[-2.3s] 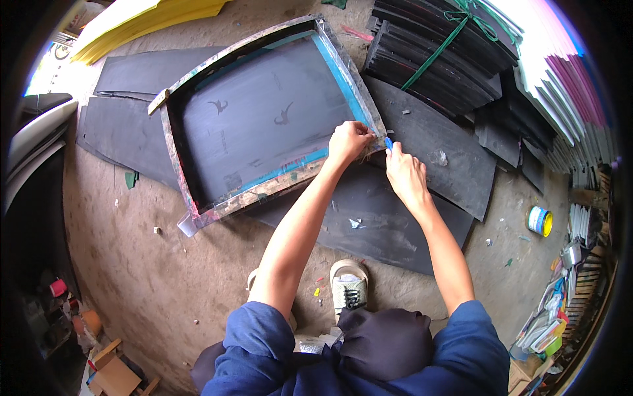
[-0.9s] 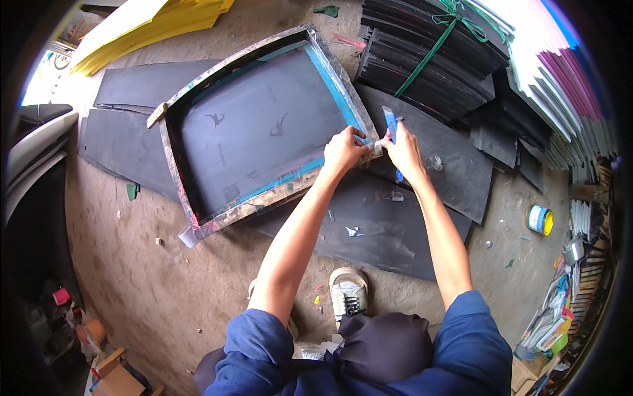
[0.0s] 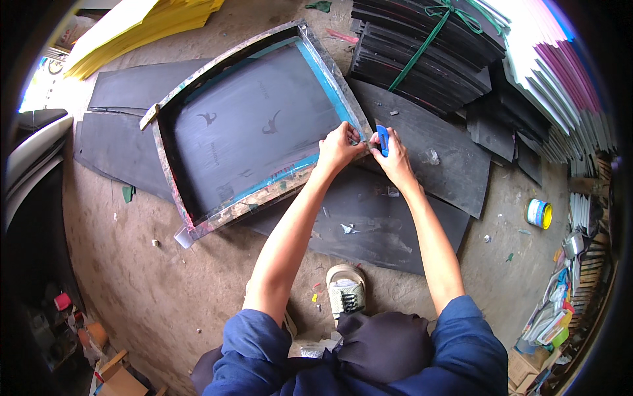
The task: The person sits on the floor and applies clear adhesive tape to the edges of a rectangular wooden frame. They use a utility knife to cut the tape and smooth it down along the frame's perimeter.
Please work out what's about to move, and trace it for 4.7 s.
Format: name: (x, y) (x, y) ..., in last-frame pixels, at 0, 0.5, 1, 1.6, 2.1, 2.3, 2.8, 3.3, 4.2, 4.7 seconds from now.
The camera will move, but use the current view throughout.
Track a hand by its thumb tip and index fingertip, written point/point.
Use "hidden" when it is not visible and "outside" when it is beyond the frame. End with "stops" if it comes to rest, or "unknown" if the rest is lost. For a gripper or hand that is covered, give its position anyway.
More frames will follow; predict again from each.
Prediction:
blue utility knife: (383, 140) (408, 172) (398, 166) (398, 162) (401, 167) (401, 166) (424, 161) (394, 193) (414, 204) (424, 228)
left hand: (365, 147)/(353, 136) (356, 158)/(350, 141) (364, 153)/(365, 137) (374, 150)/(371, 141) (374, 144)/(371, 139) (374, 144)/(371, 139) (372, 136)/(366, 128) (370, 204)/(365, 200) (376, 206)/(381, 193) (386, 242)/(394, 236)
right hand: (373, 149)/(380, 135) (394, 168)/(403, 162) (385, 167)/(394, 157) (392, 173)/(403, 163) (390, 169)/(392, 156) (392, 166)/(392, 155) (412, 160)/(420, 152) (382, 205)/(389, 194) (396, 209)/(403, 196) (402, 242)/(409, 211)

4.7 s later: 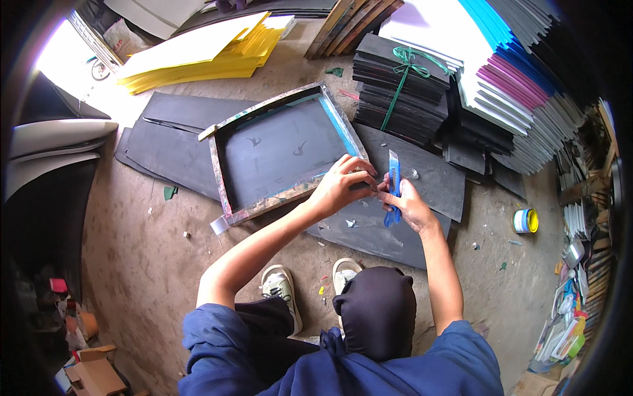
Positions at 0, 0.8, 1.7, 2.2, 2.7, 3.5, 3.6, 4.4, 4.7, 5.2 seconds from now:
blue utility knife: (394, 186) (356, 189) (251, 154) (240, 231) (245, 234) (249, 206) (258, 211) (389, 208) (389, 214) (389, 214)
roll of clear tape: (220, 225) (220, 225) (217, 227) (229, 219) (233, 218) (208, 230) (198, 234) (364, 198) stops
left hand: (370, 193)/(373, 185) (349, 209)/(342, 206) (230, 231)/(227, 230) (236, 212)/(229, 211) (239, 212)/(232, 212) (208, 219)/(207, 222) (199, 221)/(197, 225) (361, 214)/(365, 204) (336, 225)/(343, 209) (237, 222)/(237, 207)
right hand: (380, 193)/(384, 178) (358, 204)/(364, 191) (263, 158)/(275, 154) (240, 223)/(249, 219) (244, 227)/(253, 223) (253, 214)/(259, 201) (253, 213)/(260, 201) (382, 207)/(393, 197) (383, 185)/(389, 172) (363, 165)/(361, 163)

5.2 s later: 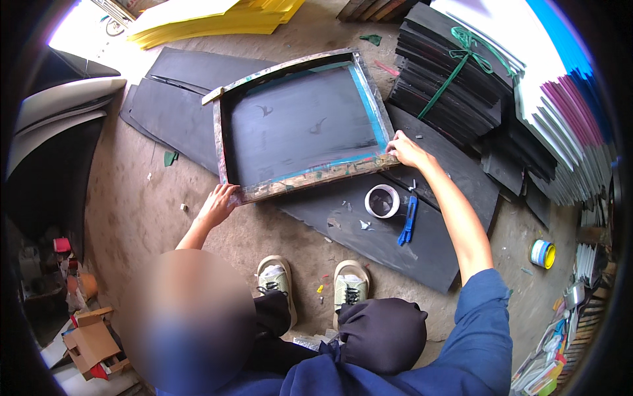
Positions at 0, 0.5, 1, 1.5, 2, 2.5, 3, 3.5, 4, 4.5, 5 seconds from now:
long strip of clear tape: (316, 177) (314, 180) (310, 180) (303, 187) (305, 193) (303, 188) (299, 177) (301, 170) (309, 166) (310, 151) (303, 173)
left hand: (236, 203)/(237, 186) (237, 195)/(234, 190) (234, 198)/(230, 192) (222, 210)/(222, 202) (223, 220)/(224, 213) (219, 205)/(217, 205) (212, 182)/(213, 185) (214, 180)/(215, 183) (223, 178)/(225, 181) (209, 183)/(209, 182) (225, 198)/(224, 197)
right hand: (390, 155)/(387, 151) (394, 151)/(395, 148) (402, 152)/(402, 150) (404, 160)/(404, 159) (400, 166)/(401, 164) (391, 163)/(392, 156) (387, 162)/(388, 174) (395, 151)/(395, 150) (408, 136)/(403, 137) (426, 120)/(427, 112) (383, 150)/(386, 145)

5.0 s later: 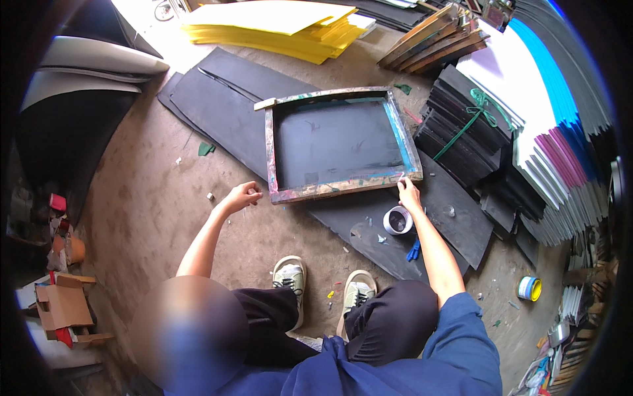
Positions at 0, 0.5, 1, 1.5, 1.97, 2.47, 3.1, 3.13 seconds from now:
long strip of clear tape: (331, 188) (334, 194) (320, 191) (315, 194) (315, 192) (339, 179) stops
left hand: (260, 195)/(257, 195) (267, 200)/(263, 199) (249, 200)/(246, 198) (245, 195)/(241, 193) (235, 199)/(233, 194) (233, 190)/(227, 179) stops
right hand: (396, 182)/(398, 179) (405, 174)/(410, 179) (391, 178)/(397, 177) (383, 183)/(383, 178) (392, 171)/(393, 169) (453, 155)/(453, 148) (453, 157)/(454, 157) (452, 157)/(454, 157)

